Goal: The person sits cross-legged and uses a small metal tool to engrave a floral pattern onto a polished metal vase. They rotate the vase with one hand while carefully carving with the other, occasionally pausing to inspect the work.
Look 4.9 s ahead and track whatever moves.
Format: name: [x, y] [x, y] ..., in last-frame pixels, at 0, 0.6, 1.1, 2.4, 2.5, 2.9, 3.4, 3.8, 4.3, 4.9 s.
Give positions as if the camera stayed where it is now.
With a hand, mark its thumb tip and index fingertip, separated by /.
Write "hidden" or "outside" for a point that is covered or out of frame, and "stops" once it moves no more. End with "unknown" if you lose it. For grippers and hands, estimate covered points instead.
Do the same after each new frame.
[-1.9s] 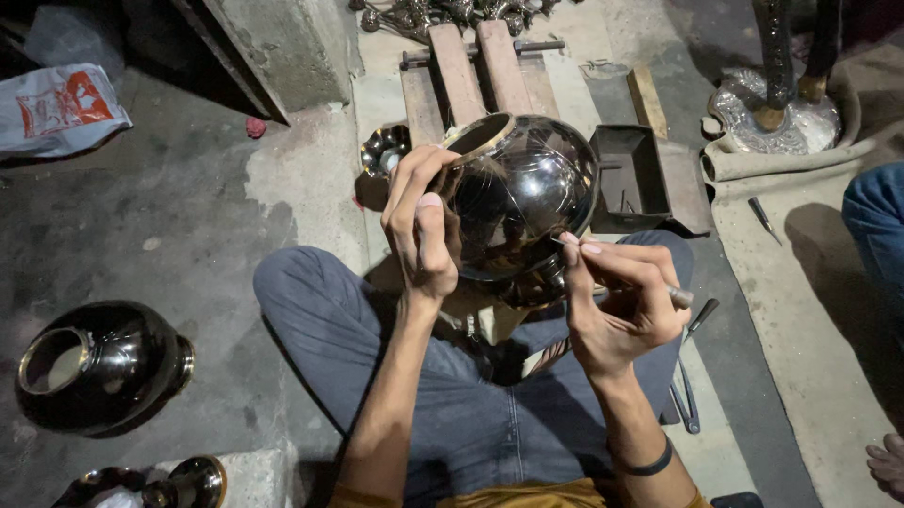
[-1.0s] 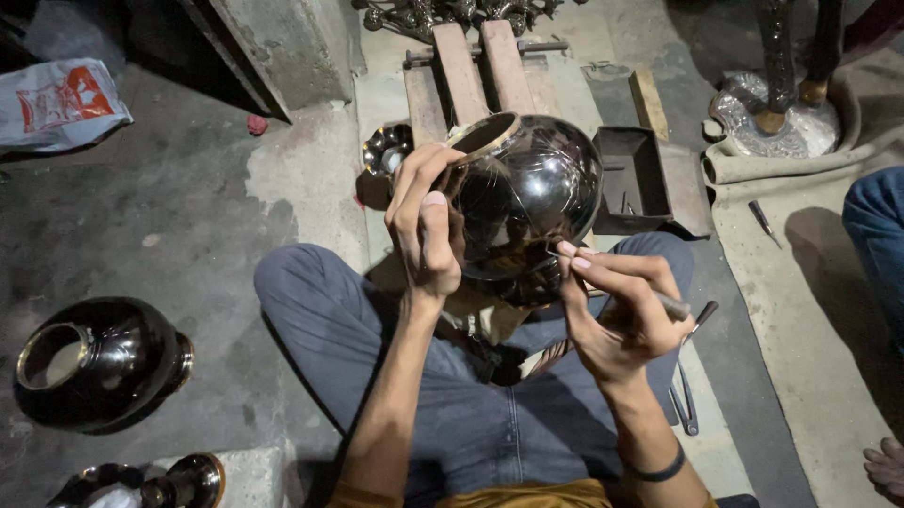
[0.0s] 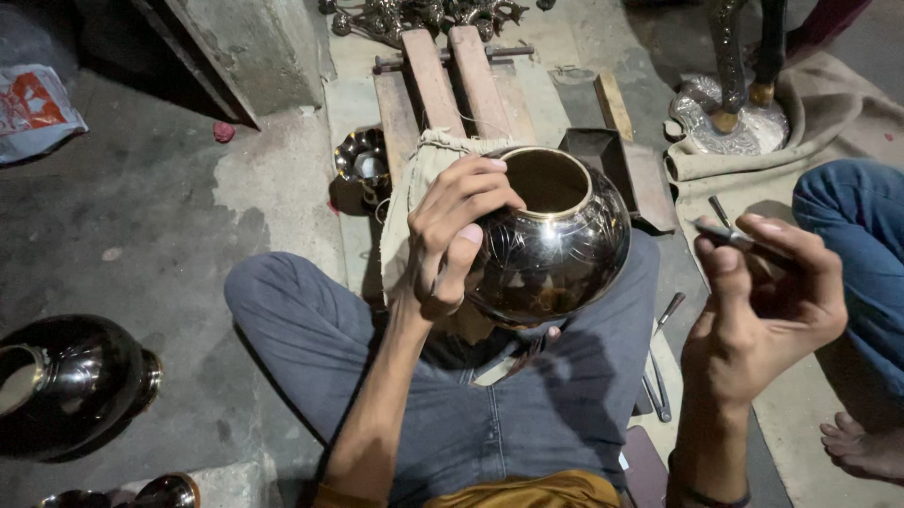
engraved black metal vase with gold rim: [549, 240] [542, 228] [532, 242] [535, 242] [534, 241] [537, 241] [536, 233] [534, 231] [532, 228] [526, 225]
thin metal engraving tool: [743, 243] [645, 266] [558, 297] [551, 292] [553, 292] [557, 288] [555, 274] [555, 264] [561, 250] [560, 237]
left hand: [475, 230]/[511, 200] [478, 221]/[507, 187] [472, 237]/[501, 200] [473, 240]/[502, 200] [473, 238]/[502, 201] [476, 237]/[504, 200] [476, 219]/[508, 186] [475, 213]/[507, 182] [477, 210]/[508, 177] [476, 202]/[507, 171]
right hand: [718, 246]/[744, 241] [626, 268]/[658, 265] [540, 303]/[557, 287] [536, 299]/[550, 285] [540, 303]/[550, 285] [542, 300]/[549, 279] [541, 286]/[550, 264] [545, 287]/[548, 265] [569, 292]/[567, 244] [573, 281]/[558, 234]

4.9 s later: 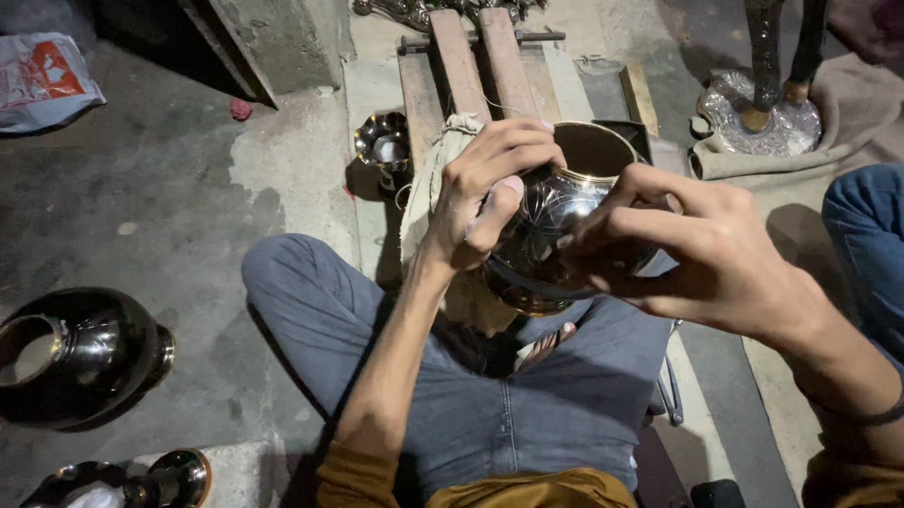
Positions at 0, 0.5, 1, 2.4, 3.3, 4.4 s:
engraved black metal vase with gold rim: [568, 216] [566, 214] [577, 195] [568, 183] stops
thin metal engraving tool: [602, 230] [607, 216] [628, 245] [618, 207] [622, 201] [633, 211]
left hand: [517, 189]/[549, 158] [517, 184]/[548, 153] [517, 147]/[549, 123] [503, 134]/[537, 109] [505, 131]/[541, 110] [508, 129]/[544, 108]
right hand: [612, 276]/[600, 227] [618, 271]/[589, 230] [604, 251]/[616, 234] [581, 234]/[587, 204] [595, 243]/[607, 195] [604, 251]/[607, 218]

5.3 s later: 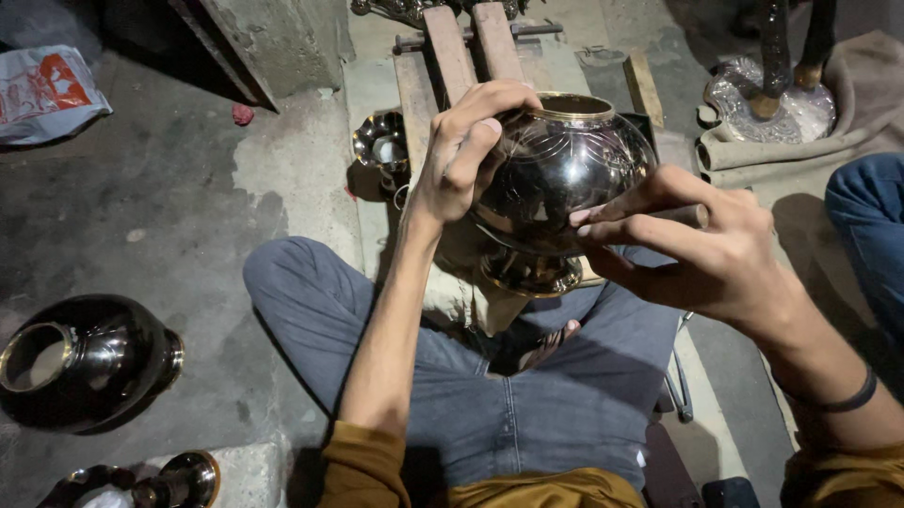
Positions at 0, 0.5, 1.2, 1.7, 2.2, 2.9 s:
thin metal engraving tool: [629, 220] [634, 229] [633, 232] [638, 241] [740, 226] [724, 285]
left hand: [490, 131]/[526, 106] [488, 132]/[524, 105] [487, 131]/[522, 106] [488, 136]/[524, 104] [480, 140]/[515, 112] [473, 149]/[505, 115]
right hand: [601, 253]/[607, 231] [594, 244]/[597, 231] [594, 245]/[596, 228] [599, 255]/[602, 237] [714, 233]/[751, 217] [678, 247]/[691, 288]

